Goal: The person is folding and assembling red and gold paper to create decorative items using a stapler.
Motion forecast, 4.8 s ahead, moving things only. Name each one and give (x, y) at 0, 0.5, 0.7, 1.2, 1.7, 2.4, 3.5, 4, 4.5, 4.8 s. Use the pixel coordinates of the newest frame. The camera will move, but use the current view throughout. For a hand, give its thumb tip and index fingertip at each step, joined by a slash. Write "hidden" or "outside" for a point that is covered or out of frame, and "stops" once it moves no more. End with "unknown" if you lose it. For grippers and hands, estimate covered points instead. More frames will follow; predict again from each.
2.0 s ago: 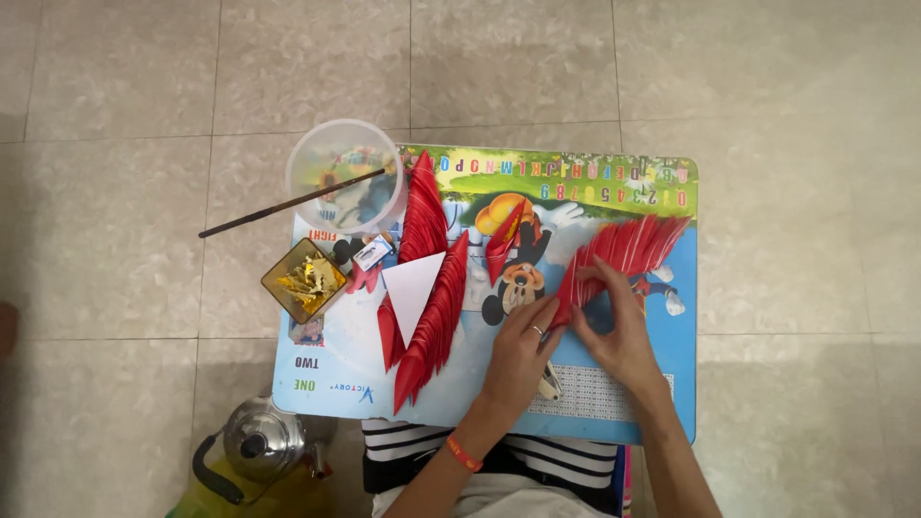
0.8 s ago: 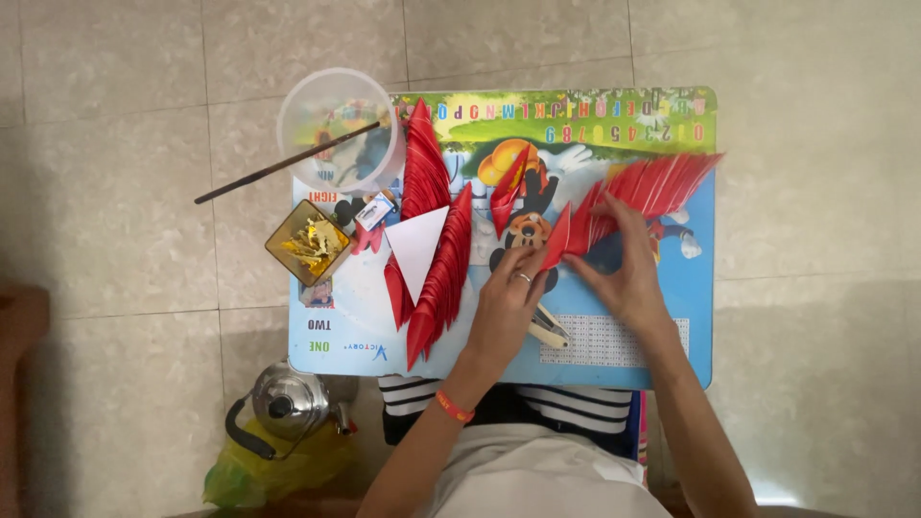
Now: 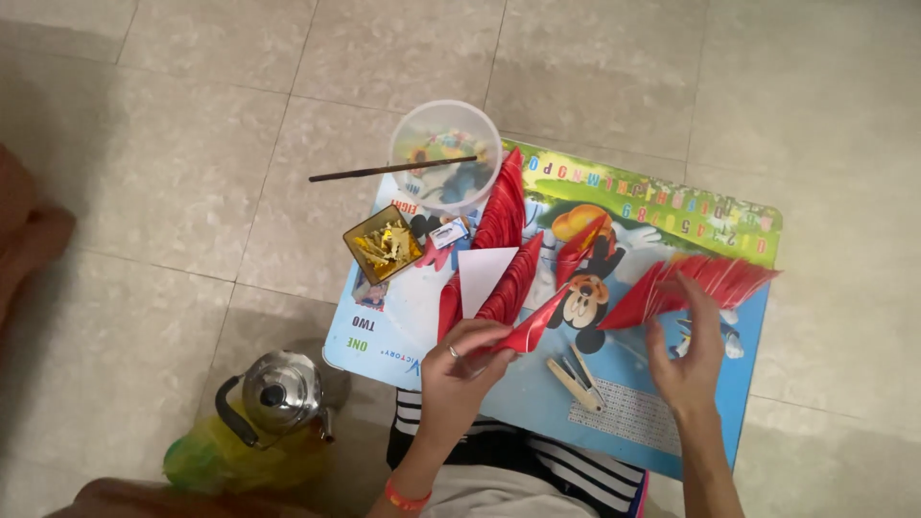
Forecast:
red folded paper cone: (535, 322) (464, 277) (429, 274) (445, 281) (434, 253) (466, 274) (468, 300) (469, 300) (475, 302) (474, 315)
stack of nested red paper cones: (698, 283) (646, 283) stops
left hand: (510, 356)/(508, 329) (431, 309)/(428, 290) (407, 302)/(400, 284) (426, 309)/(421, 290) (404, 284)/(400, 267) (417, 280)/(429, 265) (429, 292)/(448, 285) (425, 293)/(446, 288) (426, 295)/(446, 291) (415, 312)/(432, 303)
right hand: (649, 321)/(675, 274) (519, 278)/(502, 248) (464, 199)/(445, 192) (428, 166)/(442, 173) (424, 157)/(428, 175) (485, 299)/(445, 278) (540, 343)/(466, 299) (540, 345)/(482, 307) (553, 338)/(506, 308) (524, 326)/(468, 292)

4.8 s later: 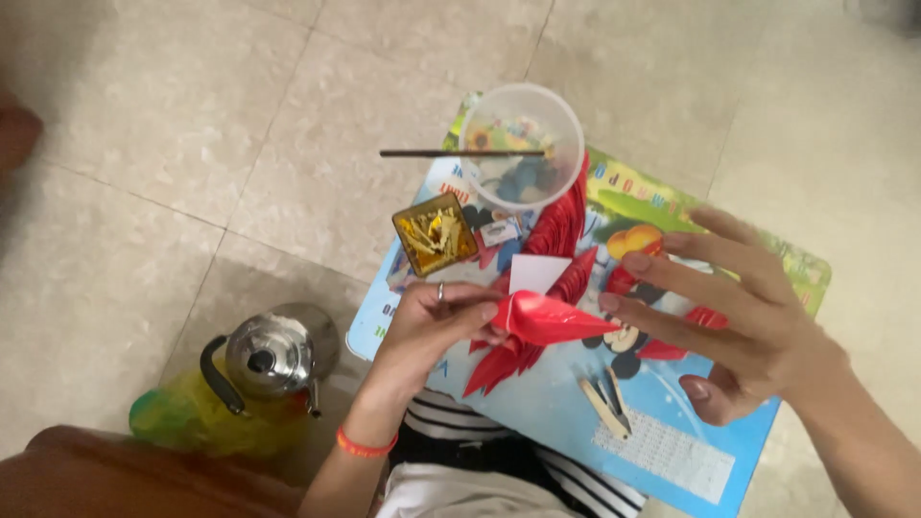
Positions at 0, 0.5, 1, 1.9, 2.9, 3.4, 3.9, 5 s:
red folded paper cone: (551, 319) (403, 304) (406, 302) (414, 298) (422, 306) (410, 301) (498, 278) (563, 298)
gold foil paper strip: hidden hidden hidden hidden hidden hidden (570, 284) (548, 334)
left hand: (487, 308)/(502, 299) (353, 321)/(361, 308) (362, 318)/(370, 304) (366, 314)/(374, 300) (376, 319)/(384, 304) (363, 320)/(371, 306) (451, 295)/(446, 264) (536, 342)/(528, 329)
right hand: (680, 362)/(613, 313) (473, 228)/(449, 150) (462, 210)/(423, 153) (463, 215)/(426, 155) (457, 213)/(421, 178) (457, 220)/(422, 179) (574, 288)/(596, 217) (557, 336)/(610, 297)

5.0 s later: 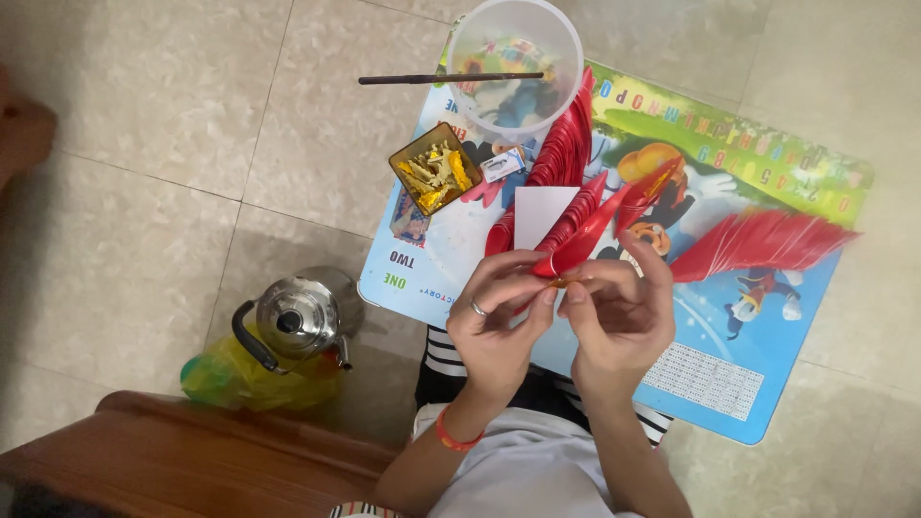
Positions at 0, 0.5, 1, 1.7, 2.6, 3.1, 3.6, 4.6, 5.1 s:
red folded paper cone: (578, 242) (565, 244) (573, 250) (584, 258) (586, 248) (587, 251) (586, 252) (596, 256) (600, 265)
gold foil paper strip: (566, 282) (598, 267) (597, 254) (591, 249) (598, 233) (600, 241) (593, 246) (600, 250) (607, 258)
left hand: (554, 291)/(543, 277) (537, 289)/(530, 274) (543, 300)/(537, 289) (554, 311)/(547, 297) (582, 264)/(584, 250) (587, 272)/(588, 254) (591, 277)/(589, 257) (592, 271)/(592, 257) (599, 278)/(595, 270)
right hand: (576, 284)/(631, 237) (595, 270)/(658, 208) (607, 255)/(650, 198) (595, 247)/(651, 188) (597, 245)/(666, 176) (602, 243)/(661, 177) (598, 243)/(664, 175) (615, 251)/(669, 177) (615, 242)/(674, 167)

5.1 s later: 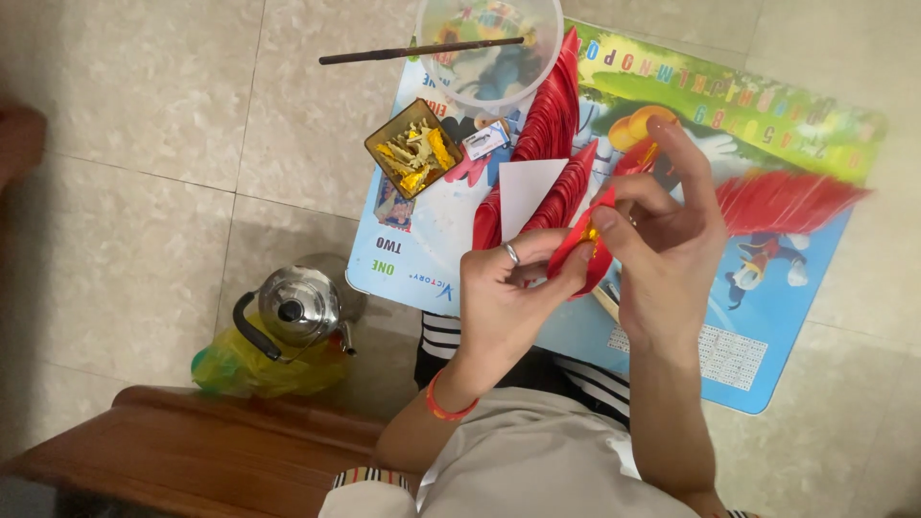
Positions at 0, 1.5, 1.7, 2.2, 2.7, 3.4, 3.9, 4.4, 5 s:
red folded paper cone: (584, 242) (677, 215) (704, 205) (685, 121) (660, 140) (640, 147) (645, 146) (648, 149) (632, 171)
gold foil paper strip: (591, 235) (680, 209) (714, 203) (695, 117) (667, 135) (645, 143) (655, 136) (662, 141) (655, 155)
left hand: (585, 256)/(580, 248) (582, 250)/(575, 213) (582, 237)/(577, 198) (636, 188)/(614, 159) (626, 188)/(614, 156) (620, 188)/(608, 159) (614, 186)/(605, 147) (627, 190)/(618, 150) (501, 284)/(490, 253)
right hand: (599, 217)/(661, 129) (727, 189)/(770, 151) (768, 188)/(812, 151) (736, 87)/(781, 55) (704, 111)/(749, 78) (676, 133)/(722, 83) (648, 158)/(680, 100) (636, 163)/(685, 93) (655, 201)/(672, 149)

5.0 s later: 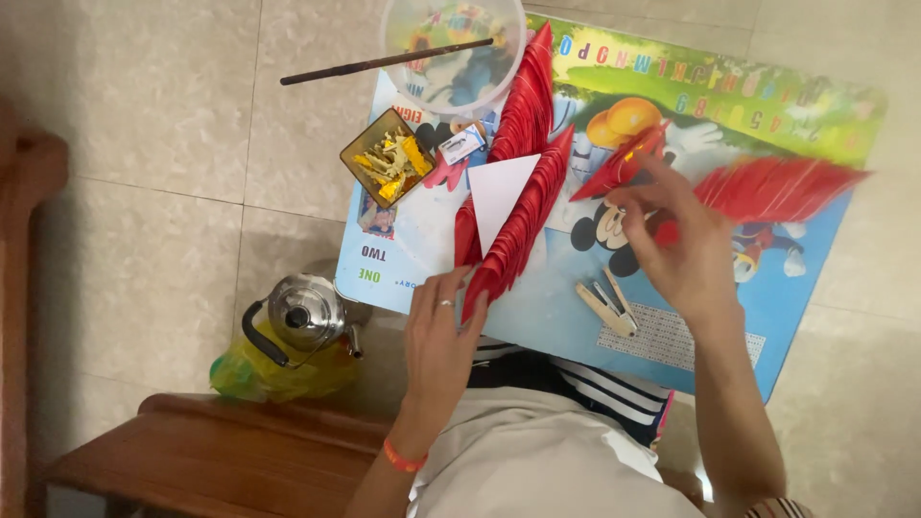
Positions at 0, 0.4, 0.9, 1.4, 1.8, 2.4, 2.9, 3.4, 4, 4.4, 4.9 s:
red folded paper cone: hidden hidden (669, 216) (660, 221) (661, 228) (536, 215) (442, 229) (420, 205) (470, 190) (465, 195) (484, 158)
stack of nested red paper cones: (767, 191) (767, 191) (781, 184) (772, 194) (789, 197) (741, 187) (482, 209) stops
left hand: (480, 296)/(466, 266) (604, 294)/(603, 264) (661, 247)/(653, 207) (648, 254)/(636, 219) (634, 263)/(632, 226) (528, 258)/(512, 223) (429, 254)/(418, 230) (410, 244)/(397, 220) (445, 221)/(446, 203) (442, 226)/(442, 205) (450, 186)/(456, 164)
right hand: (631, 206)/(643, 151) (755, 221)/(794, 194) (674, 230)/(709, 182) (662, 249)/(707, 192) (666, 252)/(717, 191) (719, 215)/(739, 171) (453, 69)/(452, 83) (438, 54)/(439, 76) (449, 74)/(470, 80) (459, 82)/(489, 86) (490, 32)/outside

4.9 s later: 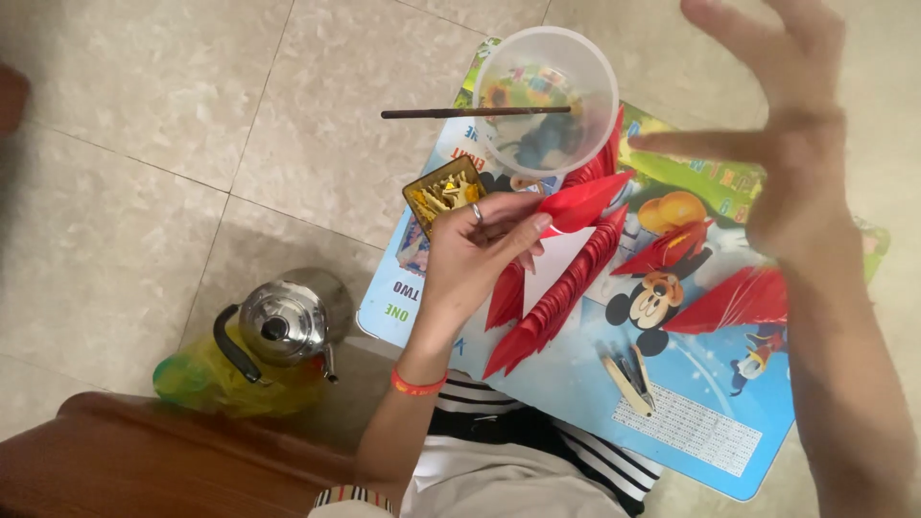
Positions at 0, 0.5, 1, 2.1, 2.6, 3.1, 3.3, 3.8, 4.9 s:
red folded paper cone: (580, 203) (625, 280) (625, 318) (624, 328) (620, 330) (615, 334) (553, 319) (406, 319) (423, 325)
left hand: (541, 221)/(545, 201) (575, 270)/(588, 251) (591, 306)/(601, 298) (585, 307)/(598, 297) (588, 324)/(609, 306) (565, 324)/(581, 302) (500, 314)/(516, 295) (370, 338)/(373, 317) (383, 337)/(389, 315)
right hand: (803, 122)/(695, 10) (741, 329)/(633, 289) (743, 385)/(644, 329) (772, 419)/(689, 355) (754, 413)/(655, 337) (779, 435)/(683, 354) (748, 291)/(713, 267) (472, 212)/(428, 146) (455, 220)/(400, 171)

